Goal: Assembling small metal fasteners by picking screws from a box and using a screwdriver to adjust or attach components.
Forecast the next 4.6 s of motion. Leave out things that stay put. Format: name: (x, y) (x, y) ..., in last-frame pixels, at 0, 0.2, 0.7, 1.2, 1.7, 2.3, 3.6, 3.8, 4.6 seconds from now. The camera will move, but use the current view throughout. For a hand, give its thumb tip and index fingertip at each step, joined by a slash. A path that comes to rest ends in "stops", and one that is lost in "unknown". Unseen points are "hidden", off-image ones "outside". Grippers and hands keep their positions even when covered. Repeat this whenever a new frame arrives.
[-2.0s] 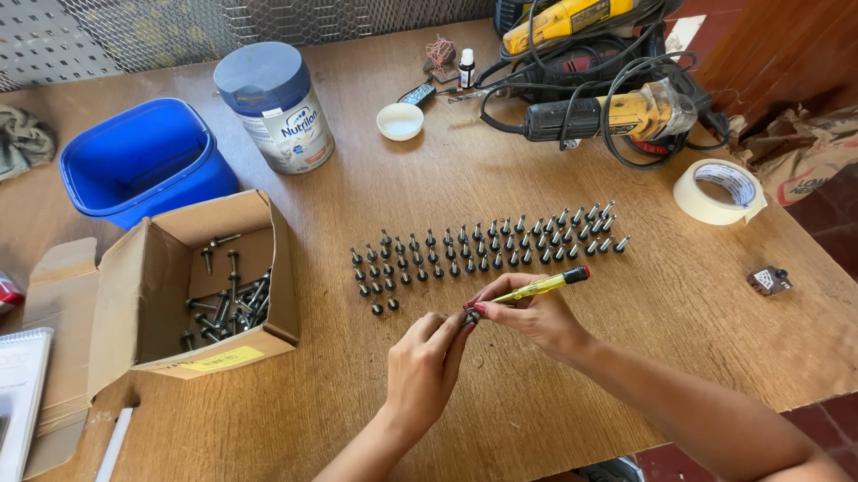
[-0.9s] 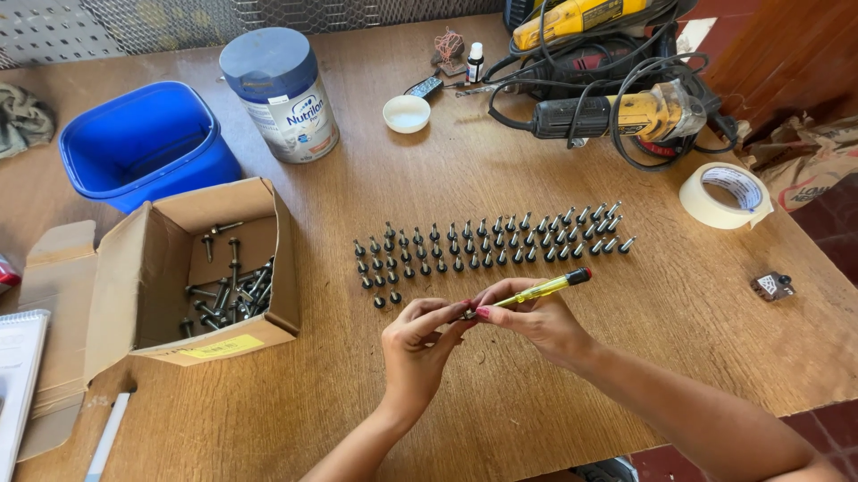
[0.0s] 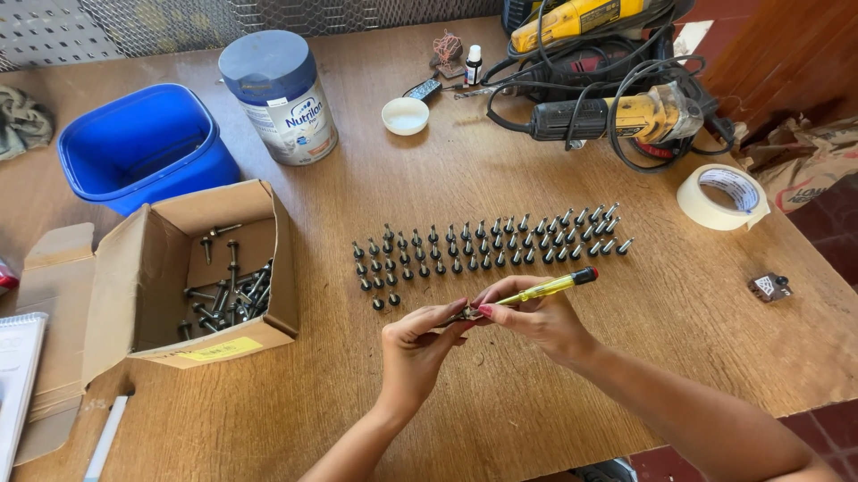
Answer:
yellow screwdriver with black and red cap: (540, 291) (538, 292) (536, 294) (531, 292) (527, 298) (529, 302) (540, 321) (540, 325) (535, 349)
left hand: (469, 328)/(465, 302) (475, 331)/(468, 305) (472, 332)/(466, 307) (470, 333)/(466, 311) (466, 328)/(463, 310) (467, 328)/(463, 307) (468, 332)/(460, 309) (470, 330)/(459, 311) (468, 331)/(456, 319)
right hand: (487, 316)/(483, 305) (485, 318)/(480, 306) (483, 322)/(478, 313) (480, 321)/(474, 312) (479, 319)/(471, 306) (481, 320)/(476, 303) (485, 326)/(476, 316) (483, 329)/(475, 318) (476, 337)/(471, 323)

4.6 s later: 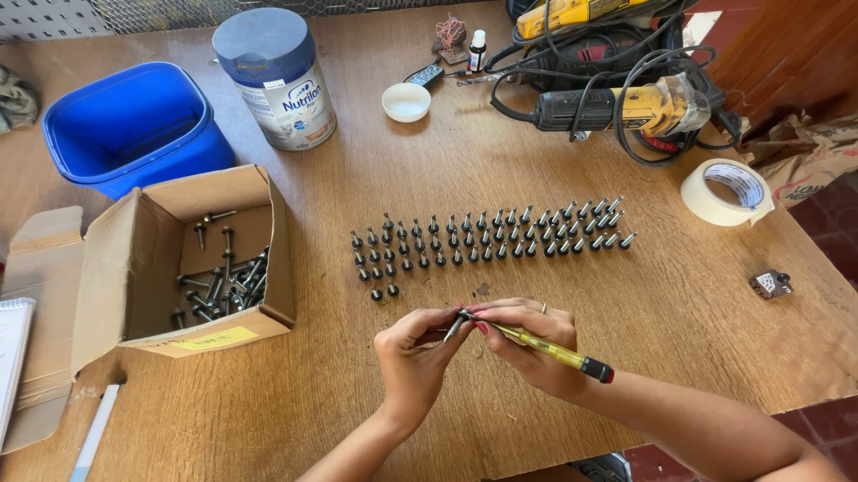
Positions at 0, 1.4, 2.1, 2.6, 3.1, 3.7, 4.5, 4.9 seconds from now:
yellow screwdriver with black and red cap: (542, 345) (538, 371) (543, 358) (542, 365) (539, 366) (538, 358) (549, 337) (520, 318)
metal screw with washer: (457, 324) (459, 331) (459, 329) (458, 329) (457, 329) (456, 324) (457, 315) (463, 306)
left hand: (472, 326)/(460, 313) (474, 333)/(466, 319) (476, 334)/(466, 316) (477, 337)/(466, 316) (476, 335)/(465, 317) (473, 329)/(466, 307) (475, 326)/(469, 299) (474, 321)/(462, 284)
right hand: (481, 332)/(476, 318) (476, 342)/(480, 328) (483, 337)/(485, 326) (483, 346)/(485, 332) (480, 343)/(480, 329) (482, 333)/(477, 319) (487, 312)/(482, 293) (475, 308)/(470, 294)

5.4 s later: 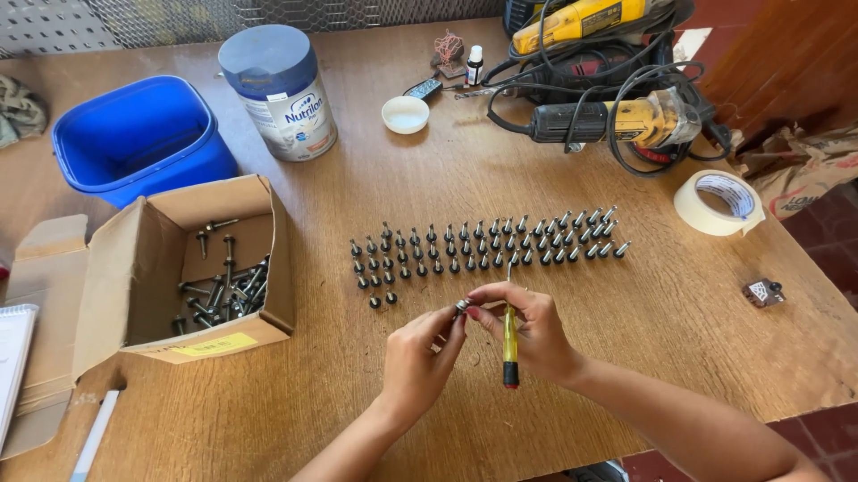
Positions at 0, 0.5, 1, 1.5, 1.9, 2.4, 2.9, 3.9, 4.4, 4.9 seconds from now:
yellow screwdriver with black and red cap: (509, 332) (510, 331) (525, 335) (522, 340) (539, 334) (536, 326) (538, 335) (532, 327) (528, 322) (535, 314)
left hand: (462, 326)/(464, 314) (463, 321)/(478, 329) (446, 308)/(464, 327) (450, 311)/(466, 334) (452, 312)/(474, 323) (453, 311)/(474, 322) (459, 318)/(477, 328) (465, 318)/(478, 325) (467, 324)/(477, 329) (463, 320)/(484, 333)
right hand: (470, 317)/(469, 299) (472, 316)/(468, 298) (474, 327)/(469, 313) (471, 327)/(474, 318) (483, 321)/(483, 308) (476, 325)/(480, 316) (477, 333)/(482, 322) (479, 326)/(479, 315) stops

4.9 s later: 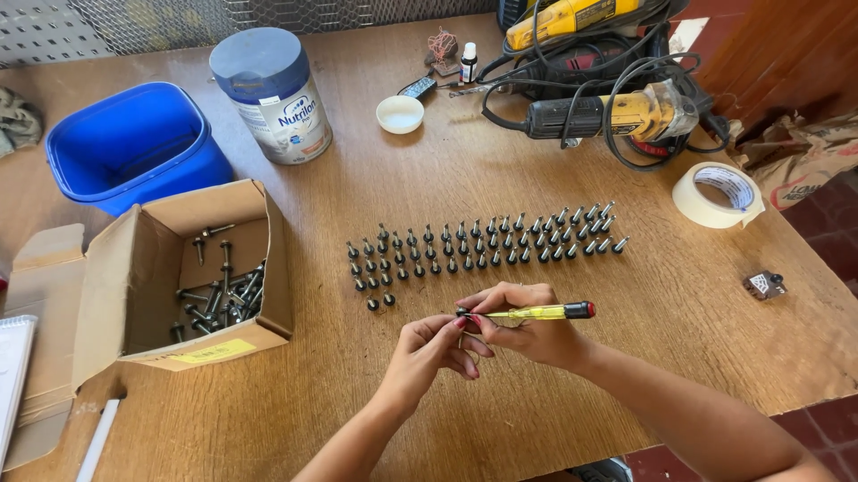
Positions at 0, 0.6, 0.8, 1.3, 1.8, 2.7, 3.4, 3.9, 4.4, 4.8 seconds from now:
left hand: (460, 321)/(482, 334) (462, 319)/(475, 327) (467, 327)/(454, 296) (467, 325)/(480, 323) (462, 321)/(482, 320) (461, 321)/(480, 329) (474, 336)/(473, 325) (464, 324)/(479, 333) (458, 316)/(476, 331) (453, 312)/(475, 329)

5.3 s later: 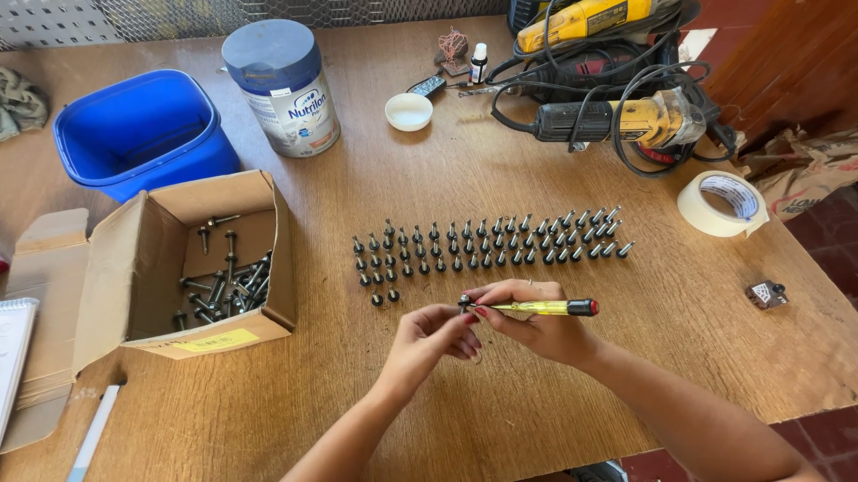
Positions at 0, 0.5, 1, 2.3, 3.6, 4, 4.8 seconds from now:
yellow screwdriver with black and red cap: (538, 308) (521, 327) (535, 301) (557, 262) (662, 315) (615, 334) (651, 334)
metal screw with washer: (465, 308) (460, 317) (466, 316) (444, 257) (508, 285) (509, 293) (482, 271)
left hand: (469, 319)/(478, 322) (466, 326)/(471, 315) (465, 318)/(482, 318) (450, 270)/(460, 254) (514, 310)/(521, 310) (519, 321)/(521, 317) (485, 289)/(515, 274)
right hand: (486, 316)/(478, 307) (476, 330)/(469, 321) (485, 316)/(478, 310) (460, 261)/(463, 258) (578, 262)/(561, 242) (535, 298)/(534, 283) (569, 271)/(575, 255)

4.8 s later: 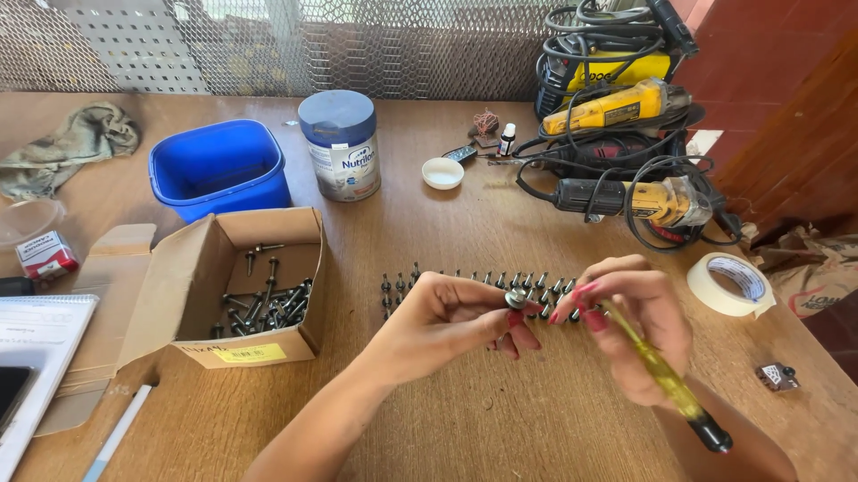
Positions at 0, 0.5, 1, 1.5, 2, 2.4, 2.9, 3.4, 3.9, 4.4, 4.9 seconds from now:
yellow screwdriver with black and red cap: (660, 371) (640, 367) (638, 365) (647, 366) (653, 367) (653, 364) (661, 363) (670, 367) (656, 367) (657, 370) (667, 365)
metal screw with washer: (513, 304) (517, 300) (526, 312) (527, 325) (534, 326) (534, 310) (538, 329) (543, 331) (538, 316) stops
left hand: (516, 319)/(541, 311) (515, 309)/(524, 341) (527, 324)/(523, 360) (529, 316)/(535, 356) (535, 319)/(543, 358) (547, 326)/(531, 339) (542, 323)/(539, 343) (541, 324)/(543, 345) (551, 338)/(549, 343) (540, 325)/(559, 342) (541, 325)/(557, 338)
right hand: (589, 311)/(594, 297) (555, 330)/(567, 320) (545, 335)/(559, 326) (552, 334)/(574, 334) (555, 338)/(577, 332) (554, 327)/(568, 321) (556, 333)/(584, 333) (564, 339)/(587, 338) (557, 338)/(565, 326) (562, 338)/(580, 330) (566, 334)/(586, 328)

